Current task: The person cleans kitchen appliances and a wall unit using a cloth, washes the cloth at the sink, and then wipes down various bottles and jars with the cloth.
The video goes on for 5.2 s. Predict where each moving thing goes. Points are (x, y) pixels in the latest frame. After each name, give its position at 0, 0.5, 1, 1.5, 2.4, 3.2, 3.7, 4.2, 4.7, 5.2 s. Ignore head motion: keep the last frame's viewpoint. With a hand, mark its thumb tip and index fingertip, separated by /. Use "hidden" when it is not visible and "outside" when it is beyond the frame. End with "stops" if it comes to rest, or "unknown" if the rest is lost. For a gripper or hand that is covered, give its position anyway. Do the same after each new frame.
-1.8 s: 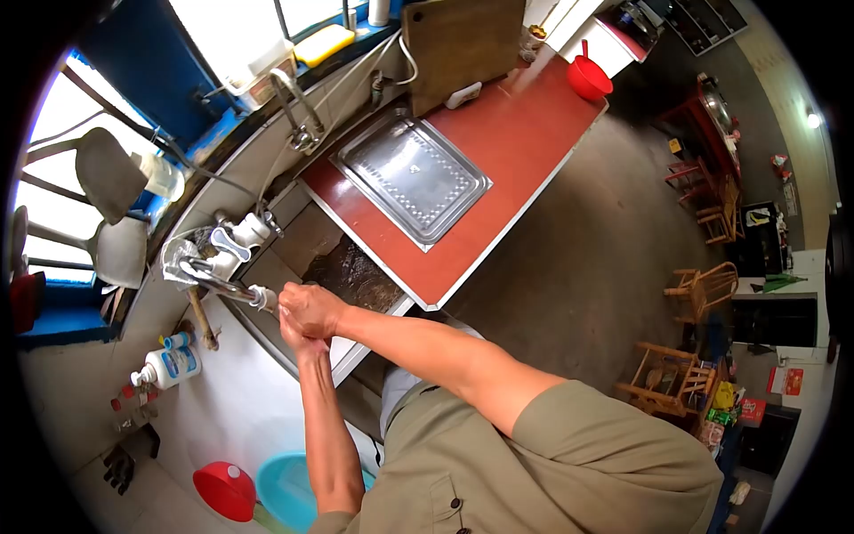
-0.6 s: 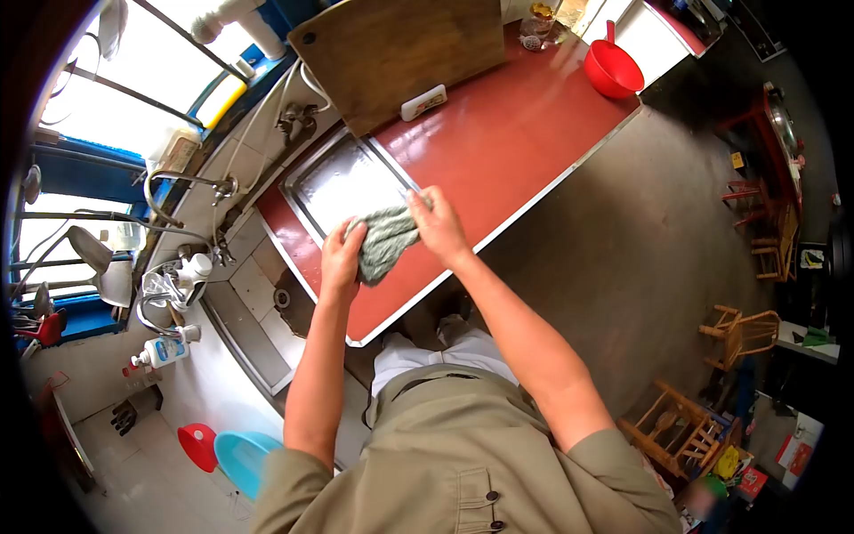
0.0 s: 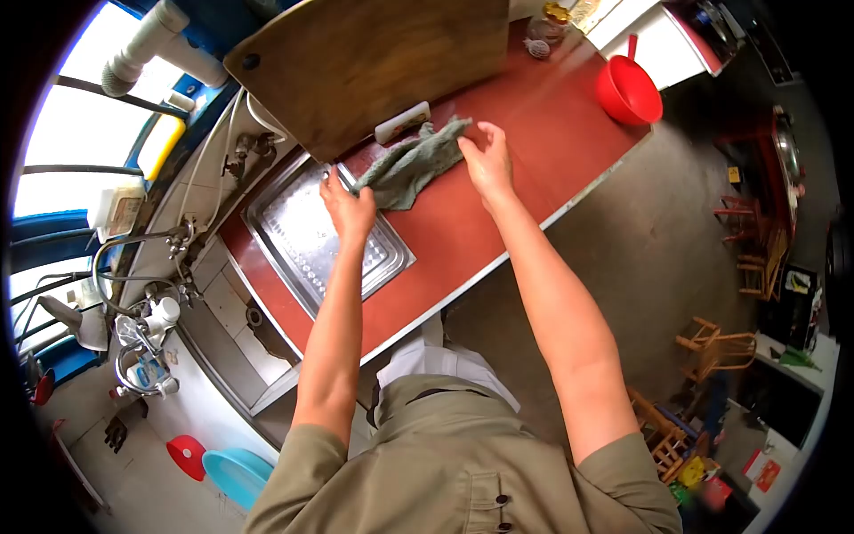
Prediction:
green cleaning cloth: (411, 166) (482, 140) (690, 243) (727, 227) (766, 173) (773, 125) (774, 109) (769, 86) (763, 71) (735, 47)
left hand: (368, 184)/(337, 165) (508, 159)/(502, 141) (688, 238)/(685, 241) (725, 210)/(720, 208) (772, 184)/(774, 187) (778, 114)/(780, 124) (764, 95)/(762, 97) (756, 69)/(755, 70) (753, 51)/(752, 51) (753, 56)/(750, 57)
right hand: (468, 141)/(481, 128) (574, 266)/(572, 258) (693, 246)/(679, 236) (736, 239)/(729, 236) (759, 166)/(755, 162) (768, 127)/(766, 121) (775, 106)/(771, 103) (767, 82)/(766, 80) (761, 66)/(761, 67) (734, 47)/(732, 44)

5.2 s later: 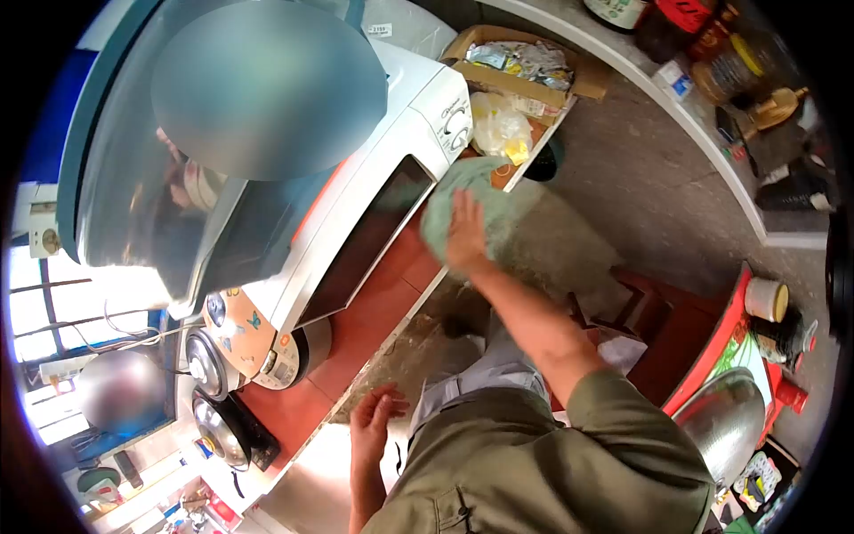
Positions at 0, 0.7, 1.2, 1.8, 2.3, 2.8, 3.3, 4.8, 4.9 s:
green cleaning cloth: (467, 207) (461, 207) (586, 171) outside (591, 42) (617, 69) (728, 151) (740, 286) (745, 302)
small blue and white box: (674, 81) (674, 81) (674, 81) (674, 81) (674, 81) (694, 97) (678, 87) (696, 278) (700, 289)
left hand: (386, 397)/(393, 387) (388, 351)/(396, 341) (459, 260)/(466, 250) (545, 169)/(546, 161) (601, 64)/(605, 62) (710, 107)/(700, 63) (710, 112)/(695, 52) (715, 300)/(745, 261) (724, 312)/(752, 276)
right hand: (447, 229)/(448, 205) (476, 225)/(465, 208) (618, 137)/(583, 122) outside (561, 49)/(561, 54) (610, 93)/(616, 67) (716, 154)/(712, 142) (736, 285)/(736, 280) (740, 301)/(744, 295)

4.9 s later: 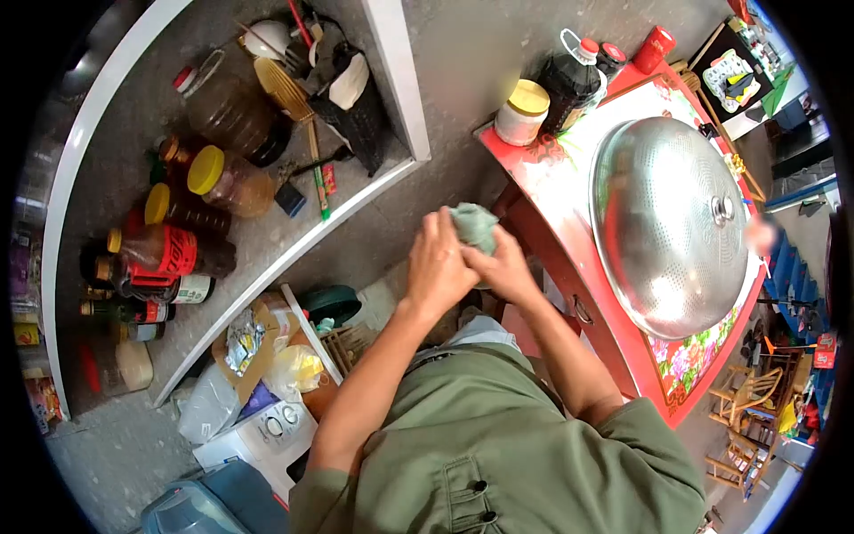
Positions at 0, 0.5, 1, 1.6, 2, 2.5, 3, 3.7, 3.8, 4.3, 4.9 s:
green cleaning cloth: (474, 227) (536, 215) (575, 211) (570, 190) (575, 202) (413, 243) (532, 243) (577, 230) (586, 233) (561, 244) (382, 178)
small blue and white box: (456, 260) (524, 226) hidden hidden hidden (565, 183) stops
black open pouch: (352, 109) (352, 109) (352, 109) (345, 93) (318, 148) (342, 264) (504, 230) (546, 152) (542, 133) (561, 125) (556, 130)
left hand: (476, 262)/(446, 208) (521, 238)/(512, 199) (562, 195)/(551, 212) (376, 108)/(309, 98) (316, 156)/(326, 157) (309, 251)/(302, 226) (508, 241)/(494, 213) (554, 185)/(545, 160) (554, 162)/(535, 143) (549, 173)/(516, 146) (316, 179)/(307, 177)
right hand: (465, 244)/(466, 225) (536, 210)/(532, 200) (579, 217)/(572, 190) (579, 189)/(579, 178) (536, 228)/(545, 190) (404, 218)/(368, 232) (528, 223)/(495, 216) (586, 198)/(576, 199) (602, 214)/(589, 214) (596, 230)/(562, 220) (392, 171)/(387, 151)

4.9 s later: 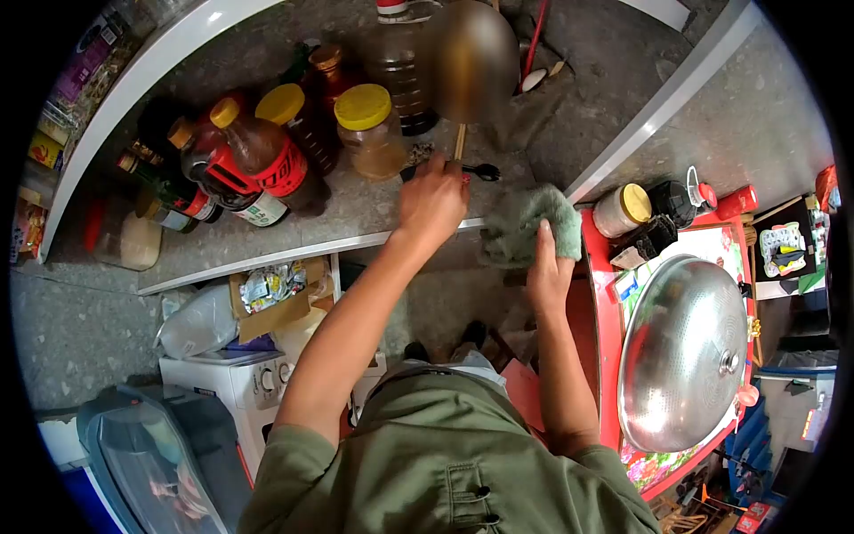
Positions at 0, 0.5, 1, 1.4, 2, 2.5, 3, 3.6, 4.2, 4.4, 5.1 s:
green cleaning cloth: (531, 224) (565, 238) (495, 188) (483, 184) (509, 272) (512, 272) (513, 305) (571, 354) (608, 381) (611, 381) (552, 290)
bunch of chopsticks, black spoon and small packets: (456, 166) (453, 149) (423, 175) (376, 191) (420, 182) (448, 197) (443, 241) (623, 291) (642, 300) (649, 308) (636, 307)
steel dome food cover: (683, 352) (683, 352) (683, 352) (683, 352) (683, 352) (683, 352) (683, 352) (683, 352) (700, 352) (706, 349) (696, 356)
left hand: (462, 184)/(451, 176) (445, 168)/(444, 161) (437, 188)/(407, 188) (389, 187)/(387, 196) (441, 192)/(412, 180) (446, 215)/(426, 193) (440, 241)/(439, 215) (621, 313)/(618, 310) (647, 317)/(639, 296) (648, 317)/(644, 290) (470, 284)/(468, 261)
right hand: (545, 225)/(546, 204) (553, 229)/(560, 200) (454, 197)/(465, 168) (483, 197)/(493, 178) (525, 227)/(530, 247) (522, 277)/(525, 277) (521, 291)/(523, 294) (587, 350)/(580, 356) (640, 369)/(638, 367) (642, 368)/(644, 367) (585, 290)/(573, 279)

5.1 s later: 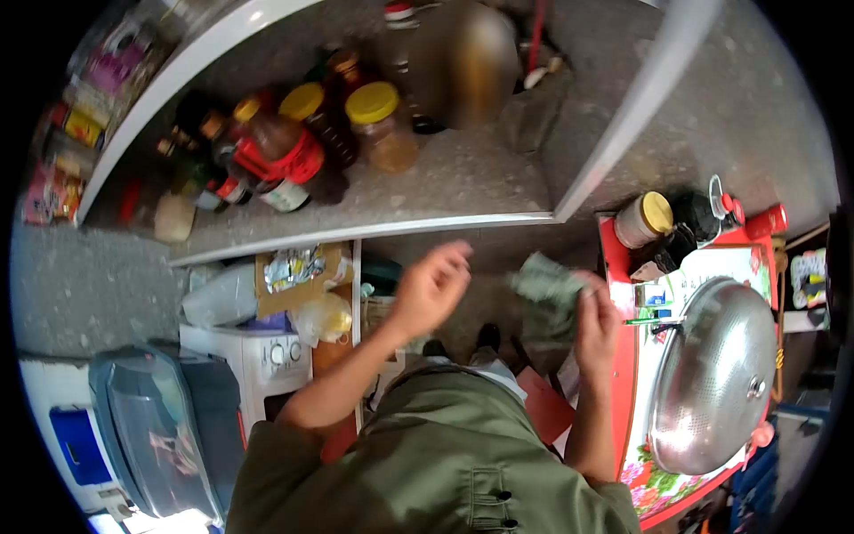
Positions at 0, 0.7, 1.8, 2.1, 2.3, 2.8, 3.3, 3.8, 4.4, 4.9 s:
green cleaning cloth: (550, 291) (487, 188) (387, 184) (377, 180) (404, 198) (453, 265) (457, 292) (409, 352) (588, 308) (501, 368)
clear jar with yellow lid and pale contents: (382, 125) (392, 129) (400, 193) (397, 192) (409, 214) (443, 288) (441, 318) (401, 392) (503, 351) (518, 305)
left hand: (468, 278)/(468, 254) (413, 154)/(356, 127) (418, 191)/(399, 156) (377, 171)/(400, 151) (438, 218)/(408, 177) (452, 294)/(444, 234) (450, 323)/(417, 254) (413, 341)/(459, 315) (500, 398)/(496, 307) (511, 352)/(474, 262)
right hand: (584, 294)/(574, 281) (510, 163)/(504, 157) (370, 142)/(389, 127) (381, 165)/(379, 137) (421, 146)/(419, 142) (501, 235)/(469, 212) (436, 307)/(476, 254) (447, 382)/(421, 286) (549, 304)/(542, 273) (526, 304)/(512, 279)

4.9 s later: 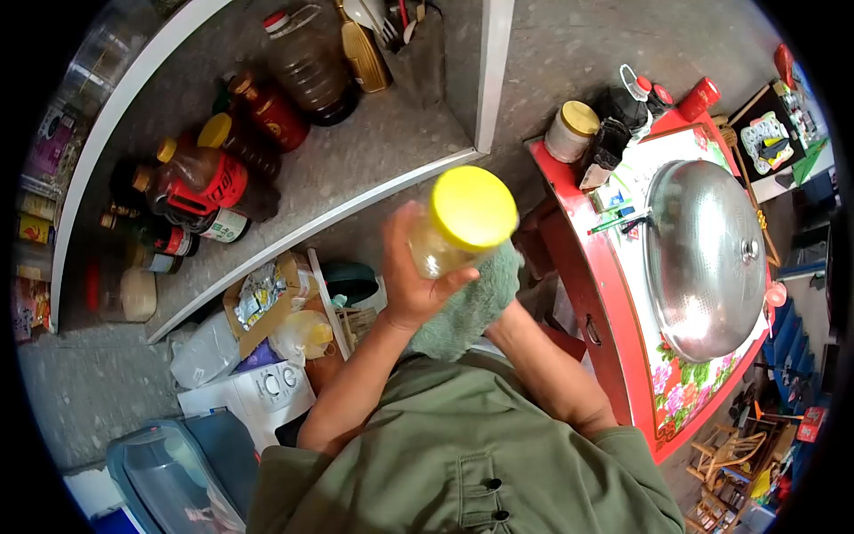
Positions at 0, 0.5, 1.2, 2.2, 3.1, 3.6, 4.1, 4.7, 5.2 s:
green cleaning cloth: (474, 302) (475, 261) (538, 236) (604, 355) (610, 309) (258, 142) (207, 157) (409, 201) (504, 152)
clear jar with yellow lid and pale contents: (459, 227) (437, 206) (479, 268) (633, 308) (652, 282) stops
cola bottle with red label and yellow cap: (216, 180) (216, 180) (216, 180) (216, 180) (216, 180) (216, 180) (241, 189) (410, 287) (454, 222)
left hand: (473, 277)/(404, 206) (407, 225)/(393, 179) (430, 220)/(488, 253) (611, 331)/(627, 270) (588, 273)/(588, 247) (237, 208)/(196, 210) (259, 213)/(215, 200) (428, 339)/(445, 260) (467, 265)/(417, 207)
right hand: (472, 230)/(450, 212) (453, 255)/(465, 212) (486, 217)/(486, 181) (622, 302)/(610, 291) (609, 318)/(601, 307) (236, 177)/(217, 149) (198, 118)/(197, 114) (412, 192)/(403, 133) (519, 137)/(513, 104)

